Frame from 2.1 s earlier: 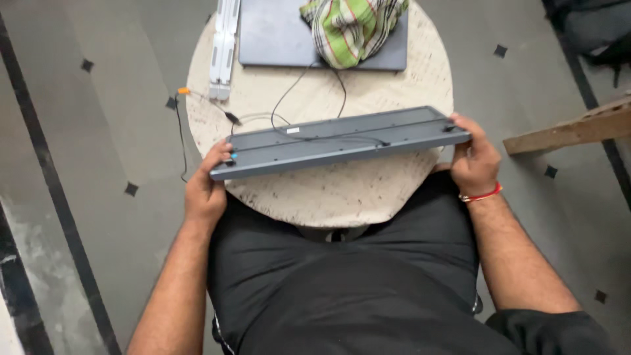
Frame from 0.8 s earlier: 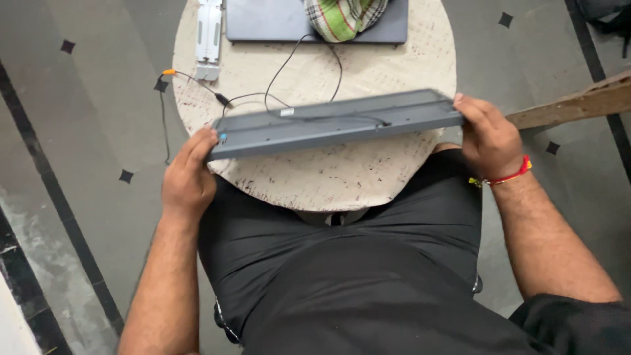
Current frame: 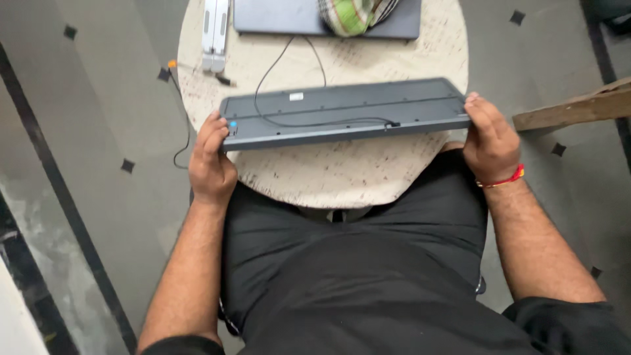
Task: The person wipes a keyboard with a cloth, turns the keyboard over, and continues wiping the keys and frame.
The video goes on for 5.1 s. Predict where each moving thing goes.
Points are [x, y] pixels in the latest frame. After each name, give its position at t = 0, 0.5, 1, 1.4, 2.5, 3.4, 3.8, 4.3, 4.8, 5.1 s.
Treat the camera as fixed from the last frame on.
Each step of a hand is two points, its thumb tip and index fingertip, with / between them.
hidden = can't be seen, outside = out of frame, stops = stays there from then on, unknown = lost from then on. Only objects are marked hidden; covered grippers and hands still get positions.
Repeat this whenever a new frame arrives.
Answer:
right hand: [475, 113]/[465, 103] [474, 116]/[463, 105] [472, 115]/[462, 105] [467, 121]/[460, 107] [452, 128]/[455, 112] [455, 130]/[458, 113] stops

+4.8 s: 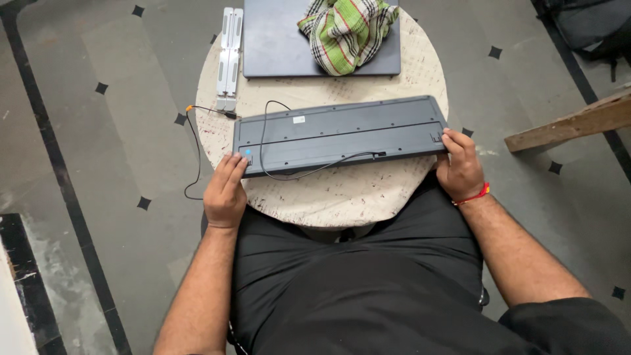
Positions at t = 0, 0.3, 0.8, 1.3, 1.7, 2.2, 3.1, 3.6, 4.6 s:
black wired keyboard: [339, 137] [340, 136] [338, 140] [337, 139] [330, 151] [326, 151] [322, 147] [338, 144] [322, 157]
green and white plaid cloth: [347, 33] [347, 33] [347, 33] [347, 33] [347, 33] [347, 33] [457, 78] [458, 124] [401, 137]
left hand: [233, 170]/[244, 158] [233, 170]/[243, 157] [233, 173]/[243, 160] [235, 173]/[245, 159] [226, 152]/[221, 137] [230, 158]/[203, 137] [236, 166]/[217, 140] [319, 146]/[323, 116] [236, 161]/[227, 149]
right hand: [440, 149]/[442, 136] [442, 148]/[442, 136] [442, 150]/[442, 139] [442, 149]/[441, 136] [426, 108]/[427, 93] [407, 53]/[422, 26] [499, 67]/[492, 42] [490, 115]/[491, 91] [403, 111]/[409, 93]

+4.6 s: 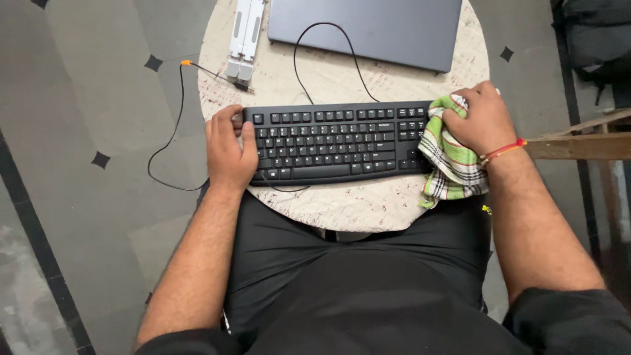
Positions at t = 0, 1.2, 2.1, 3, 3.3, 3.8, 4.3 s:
green and white plaid cloth: [454, 148] [448, 138] [390, 123] [328, 108] [316, 109] [313, 110] [309, 115]
left hand: [248, 125]/[240, 108] [246, 126]/[246, 111] [246, 128]/[247, 114] [246, 130]/[245, 118] [247, 133]/[245, 120] stops
right hand: [442, 113]/[452, 95] [426, 108]/[435, 91] [358, 111]/[356, 97] [287, 113]/[281, 105] [279, 115]/[271, 107] stops

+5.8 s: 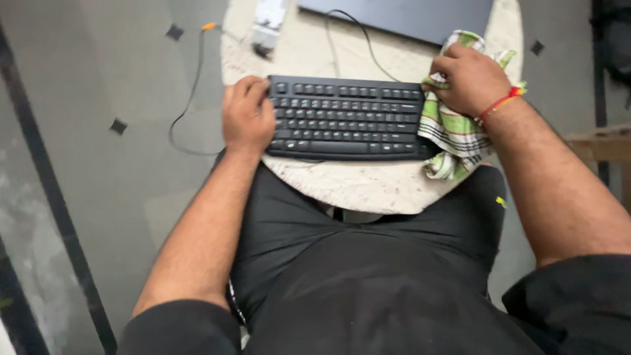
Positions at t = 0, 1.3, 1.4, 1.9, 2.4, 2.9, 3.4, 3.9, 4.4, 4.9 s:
green and white plaid cloth: [460, 110] [508, 178] [504, 165] [498, 178] [497, 179] [497, 174] [481, 129] [478, 164] [453, 134] [456, 152]
right hand: [425, 91]/[433, 78] [486, 156]/[499, 146] [486, 139]/[499, 132] [484, 149]/[496, 141] [482, 155]/[495, 149] [483, 144]/[497, 141] [478, 102]/[496, 83] [443, 171]/[448, 154] [422, 125]/[426, 106] [427, 143]/[429, 121]

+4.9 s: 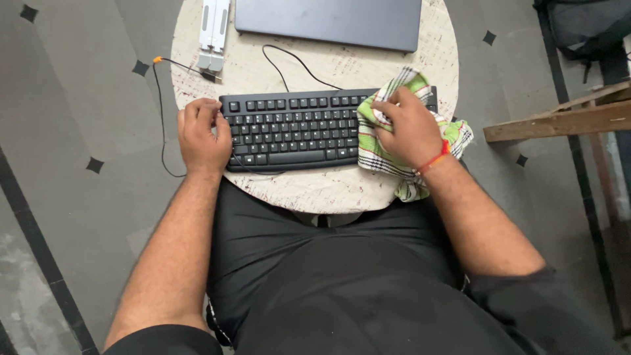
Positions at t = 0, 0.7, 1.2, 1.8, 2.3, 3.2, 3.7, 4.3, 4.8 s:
green and white plaid cloth: [404, 136] [403, 139] [396, 135] [394, 134] [334, 130] [324, 136] [350, 138] [379, 136] [436, 134]
right hand: [377, 133]/[374, 112] [377, 139]/[369, 114] [368, 130]/[360, 105] [357, 131]/[351, 107] [263, 139]/[250, 121] [262, 135]/[250, 122] [296, 129]/[283, 115] [354, 123]/[335, 108] [424, 119]/[410, 100]

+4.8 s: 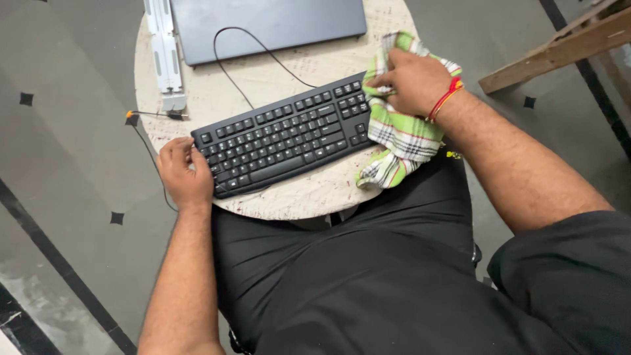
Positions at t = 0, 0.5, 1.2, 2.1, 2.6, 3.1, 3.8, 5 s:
black wired keyboard: [306, 131] [304, 131] [299, 134] [292, 130] [296, 135] [298, 135] [295, 131] [297, 128]
green and white plaid cloth: [406, 113] [408, 121] [424, 142] [412, 137] [414, 156] [410, 178] [390, 160] [368, 145]
right hand: [390, 101]/[371, 86] [397, 96]/[386, 78] [428, 127]/[418, 105] [408, 111]/[397, 89] [414, 131]/[406, 109] [419, 159]/[411, 140] [384, 147]/[370, 129] [349, 136]/[335, 119]

